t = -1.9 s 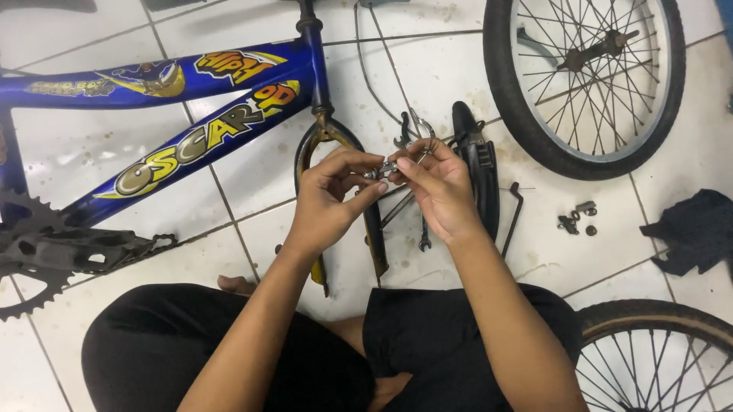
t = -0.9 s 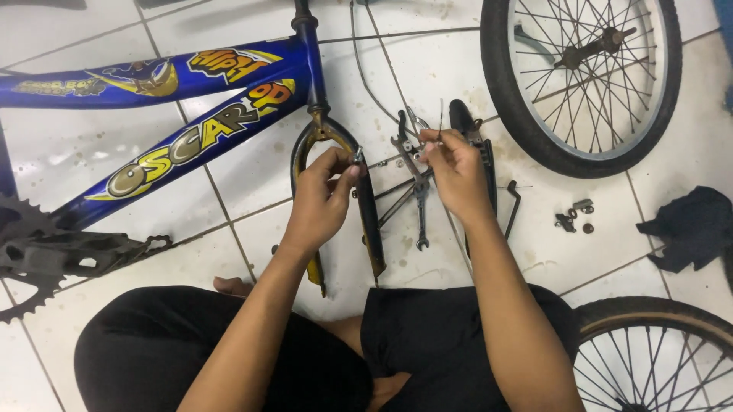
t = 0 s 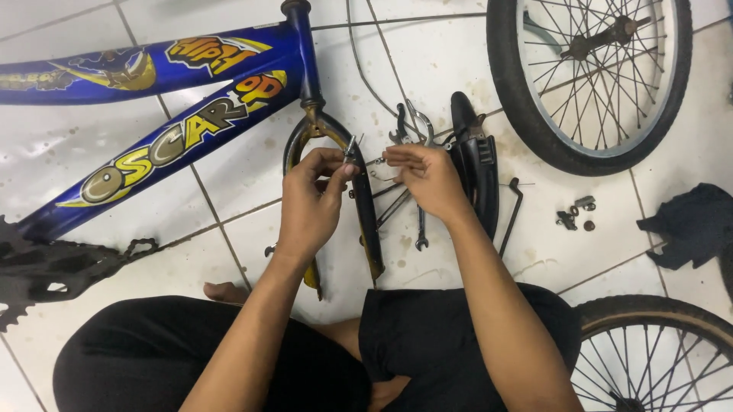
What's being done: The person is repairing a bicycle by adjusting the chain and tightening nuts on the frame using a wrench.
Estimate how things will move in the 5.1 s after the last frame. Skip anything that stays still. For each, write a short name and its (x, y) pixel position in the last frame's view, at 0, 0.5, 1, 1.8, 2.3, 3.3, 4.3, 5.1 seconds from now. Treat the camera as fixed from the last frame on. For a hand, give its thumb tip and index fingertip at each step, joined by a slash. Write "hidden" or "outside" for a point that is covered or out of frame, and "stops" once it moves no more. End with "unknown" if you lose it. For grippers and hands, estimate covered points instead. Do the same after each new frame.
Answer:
silver brake pivot bolt: (349, 150) (353, 152) (359, 157) (362, 162) (364, 164) (367, 164) (367, 170) (365, 171)
left hand: (350, 166)/(349, 160) (352, 169)/(351, 161) (356, 173)/(355, 164) (355, 175)/(356, 153) (354, 176)/(359, 158) (355, 176)/(362, 161) (354, 175)/(366, 164) (356, 177)/(367, 164)
right hand: (402, 170)/(385, 149) (395, 170)/(386, 150) (399, 165)/(397, 154) (387, 170)/(386, 154) (375, 169)/(374, 161) (377, 164)/(378, 140) (375, 172)/(376, 155) (379, 168)/(384, 140)

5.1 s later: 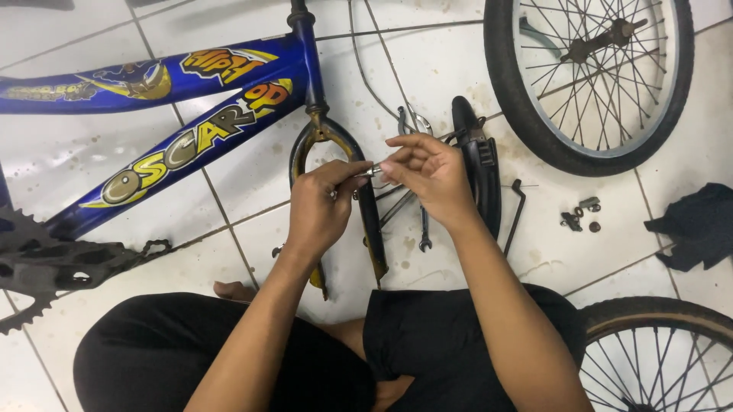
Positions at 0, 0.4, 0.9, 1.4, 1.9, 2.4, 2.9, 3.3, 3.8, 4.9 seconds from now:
silver brake pivot bolt: (369, 172) (372, 173) (371, 174) (374, 173) (365, 162) (356, 160) (358, 166) (364, 164) (354, 157) (356, 157)
left hand: (360, 177)/(371, 164) (361, 180)/(372, 168) (360, 178)/(371, 168) (361, 179)/(371, 169) (350, 174)/(368, 152) (344, 174)/(363, 145) (344, 175)/(367, 148) (354, 178)/(357, 137) (342, 171)/(366, 145) (346, 172)/(363, 147)
right hand: (383, 169)/(388, 141) (386, 166)/(390, 153) (377, 183)/(387, 137) (391, 162)/(390, 152) (396, 177)/(392, 153) (393, 175)/(390, 156) (392, 169)/(392, 150) (389, 168)/(390, 155) (388, 168)/(392, 153) (387, 172)/(387, 159)

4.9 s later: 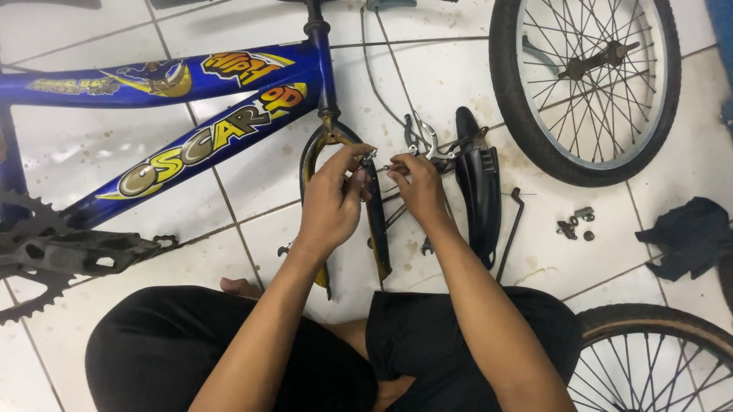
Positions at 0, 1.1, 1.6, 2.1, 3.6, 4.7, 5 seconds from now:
silver brake pivot bolt: (366, 158) (364, 161) (382, 168) (376, 168) (384, 174) (380, 177) (383, 170)
left hand: (356, 172)/(373, 149) (352, 176)/(370, 154) (361, 178)/(388, 154) (359, 175)/(382, 152) (367, 180)/(383, 160) (368, 181)/(387, 160) (366, 177)/(393, 155)
right hand: (391, 176)/(391, 162) (393, 158)/(405, 140) (394, 166)/(410, 149) (386, 164)/(391, 154) (411, 156)/(401, 183) (392, 176)/(402, 148) (391, 169)/(390, 146)

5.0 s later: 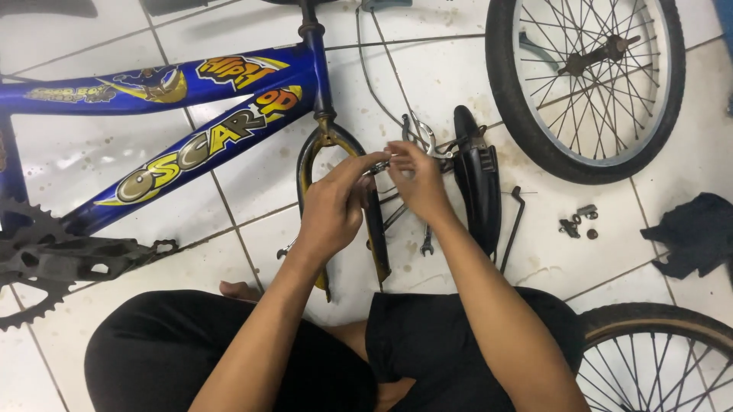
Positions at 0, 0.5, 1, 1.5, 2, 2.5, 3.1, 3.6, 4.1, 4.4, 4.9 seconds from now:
small silver nut: hidden hidden (398, 159) (392, 160) (393, 161) (390, 164) stops
left hand: (361, 176)/(387, 154) (358, 179)/(385, 154) (357, 178)/(381, 149) (360, 177)/(386, 148) (360, 180)/(379, 145) (359, 179)/(375, 141) (362, 181)/(378, 147) stops
right hand: (388, 167)/(387, 144) (384, 174)/(383, 171) (402, 159)/(407, 142) (396, 163)/(401, 147) (395, 163)/(401, 146) (389, 166)/(397, 151) (395, 167)/(391, 156) (395, 168)/(397, 157) (394, 166)/(398, 153) (392, 168)/(399, 148) (391, 163)/(398, 147)

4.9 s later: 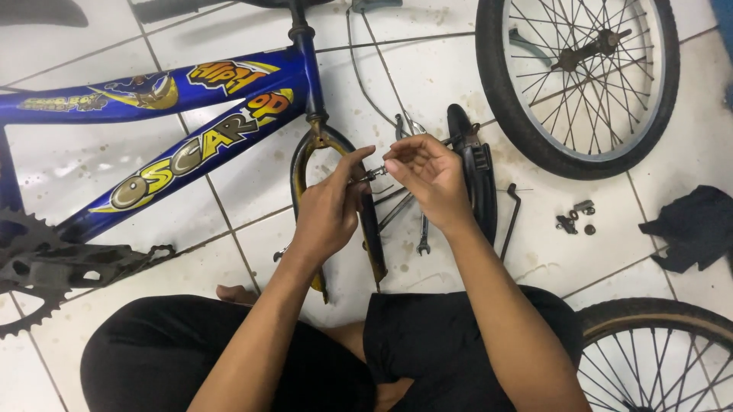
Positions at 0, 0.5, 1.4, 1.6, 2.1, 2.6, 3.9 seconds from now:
silver brake pivot bolt: (371, 174) (370, 175) (367, 171) (366, 171) (365, 166) stops
wire brake spring: hidden hidden hidden hidden (401, 169) (363, 152) (360, 151)
left hand: (356, 184)/(371, 148) (357, 184)/(370, 149) (353, 182)/(363, 143) (351, 182)/(362, 145) (354, 177)/(358, 140) (355, 172)/(357, 144) (363, 177)/(362, 154)
right hand: (385, 163)/(392, 147) (383, 170)/(390, 150) (374, 196)/(372, 186) (373, 187)/(376, 180) (405, 158)/(414, 140) (382, 175)/(391, 156) (369, 181)/(378, 169)

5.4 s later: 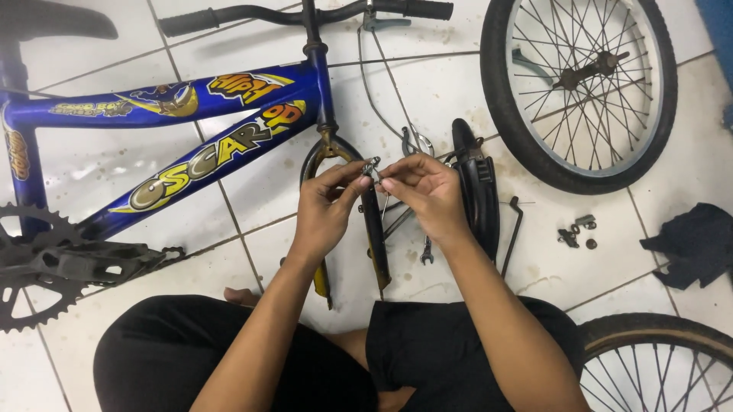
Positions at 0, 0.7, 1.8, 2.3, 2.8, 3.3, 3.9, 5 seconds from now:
silver brake pivot bolt: (371, 167) (372, 173) (358, 179) (364, 180) (365, 181) (372, 180) (359, 172) (370, 181)
wire brake spring: (381, 189) (373, 187) (323, 192) (323, 189) (329, 176) (356, 180) (380, 160) (382, 168)
left hand: (369, 180)/(368, 164) (367, 181)/(375, 172) (350, 178)/(358, 181) (347, 177)/(371, 156) (356, 173)/(349, 189) (371, 192)/(375, 188) (358, 181)/(357, 160) (369, 189)/(370, 166)
right hand: (381, 185)/(391, 170) (377, 188)/(389, 179) (363, 195)/(369, 191) (366, 192)/(380, 190) (363, 193)/(380, 178) (381, 186)/(391, 165) (399, 178)/(406, 164) (387, 184)/(386, 171)

